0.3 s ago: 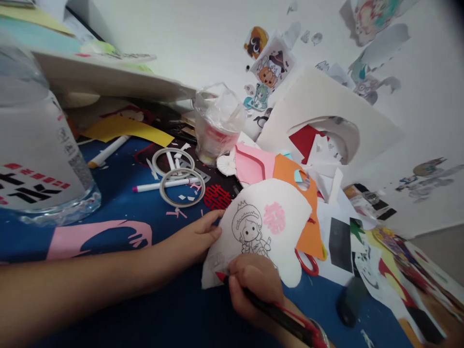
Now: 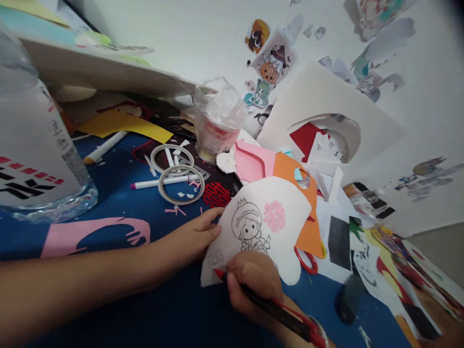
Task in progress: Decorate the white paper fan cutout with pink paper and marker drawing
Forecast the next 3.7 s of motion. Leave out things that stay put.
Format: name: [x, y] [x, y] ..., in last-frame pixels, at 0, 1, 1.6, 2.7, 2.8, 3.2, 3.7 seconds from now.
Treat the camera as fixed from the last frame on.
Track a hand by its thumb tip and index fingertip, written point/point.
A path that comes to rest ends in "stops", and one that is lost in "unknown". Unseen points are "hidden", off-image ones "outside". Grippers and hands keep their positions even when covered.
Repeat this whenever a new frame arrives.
red and black pen: [270, 307] [277, 300] [274, 300] [273, 300] [275, 301] [278, 298] [390, 289]
left hand: [231, 227]/[233, 213] [231, 227]/[232, 210] [232, 229]/[232, 212] [231, 228]/[232, 212] [231, 228]/[232, 212] [232, 228]/[232, 211] [227, 206]/[235, 205]
right hand: [232, 276]/[237, 294] [238, 270]/[241, 289] [236, 272]/[242, 293] [232, 276]/[242, 298] [233, 275]/[242, 297] [238, 271]/[245, 292] [353, 237]/[351, 258]

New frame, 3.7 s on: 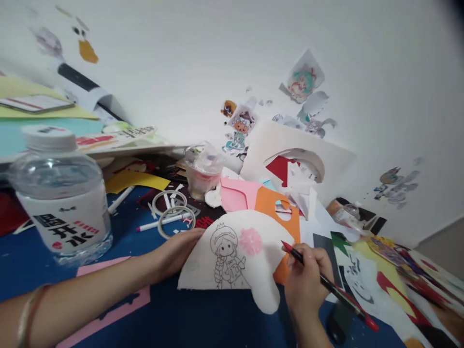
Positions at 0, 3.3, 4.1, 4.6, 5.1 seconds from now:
white paper fan cutout: [238, 253] [235, 269] stops
red and black pen: [330, 285] hidden [255, 307] stops
left hand: [212, 236]/[219, 235] [217, 270]/[221, 256] [217, 269]/[219, 258] stops

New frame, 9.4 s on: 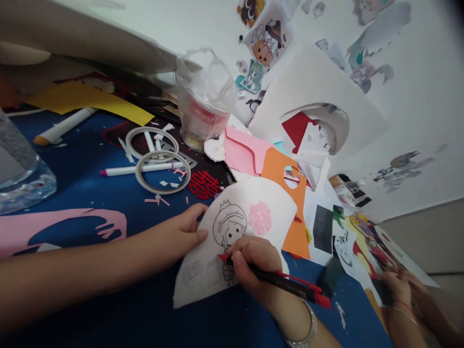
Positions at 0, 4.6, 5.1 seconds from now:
orange paper with a hole: [291, 193] [300, 230] [300, 225]
right hand: [236, 253]/[246, 276] [310, 259]/[304, 239] [308, 258]/[301, 239]

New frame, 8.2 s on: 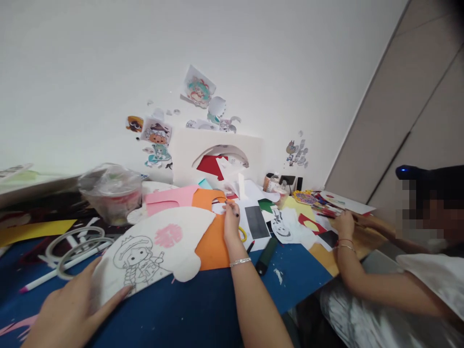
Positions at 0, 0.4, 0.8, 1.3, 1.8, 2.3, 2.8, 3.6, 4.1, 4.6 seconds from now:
white paper fan cutout: hidden [162, 267] [172, 276] [177, 275] [180, 276] [187, 273] [177, 270] [171, 244] [164, 252] [161, 277]
thin black marker: [233, 210] [226, 212] [223, 215] [221, 216] [223, 218] [225, 219] [222, 218] [212, 221] stops
orange paper with a hole: [214, 235] [214, 235] [214, 235] [214, 235] [214, 235] [214, 235] [214, 235] [214, 235] [214, 235] [210, 226]
pink envelope with white backing sheet: [170, 200] [170, 200] [170, 200] [170, 200] [170, 200] [170, 200] [170, 200] [170, 200] [174, 170] [169, 163]
thin tape ring: [85, 257] [85, 257] [85, 257] [85, 261] [111, 275] [119, 271] stops
thin tape ring: [75, 243] [75, 243] [75, 243] [69, 246] [105, 246] [116, 242] stops
white marker with magenta tip: [54, 273] [54, 273] [54, 273] [61, 258] [66, 245] [37, 255] [89, 254] stops
right hand: [228, 205]/[227, 203] [223, 207]/[220, 203] [218, 210]/[218, 206] [216, 213]/[216, 210] [217, 214]/[218, 212] [217, 217]/[219, 215] [217, 214]/[217, 211] [213, 217]/[208, 213] [215, 219]/[212, 212] [210, 219]/[210, 212]

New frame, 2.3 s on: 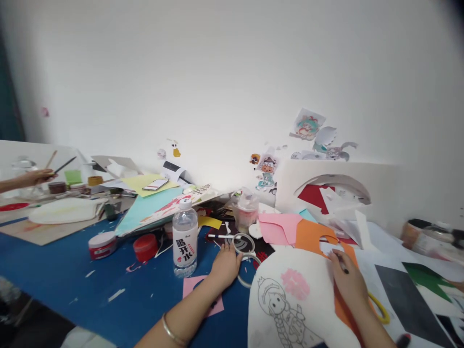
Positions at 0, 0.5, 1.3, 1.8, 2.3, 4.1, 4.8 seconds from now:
white paper fan cutout: [294, 304] [287, 294] [282, 264] [276, 269] [274, 291] hidden [309, 303]
thin black marker: [341, 262] [337, 260] [324, 257] [327, 260] [326, 260] hidden hidden
orange paper with a hole: [323, 246] [323, 246] [323, 246] [323, 246] [329, 268] hidden [311, 269]
pink envelope with white backing sheet: [279, 228] [279, 228] [279, 228] [282, 220] [292, 213] [306, 217] [326, 211]
white marker with magenta tip: [225, 236] [245, 247] stops
right hand: [330, 255]/[329, 253] [331, 251]/[328, 247] [325, 253]/[317, 245] stops

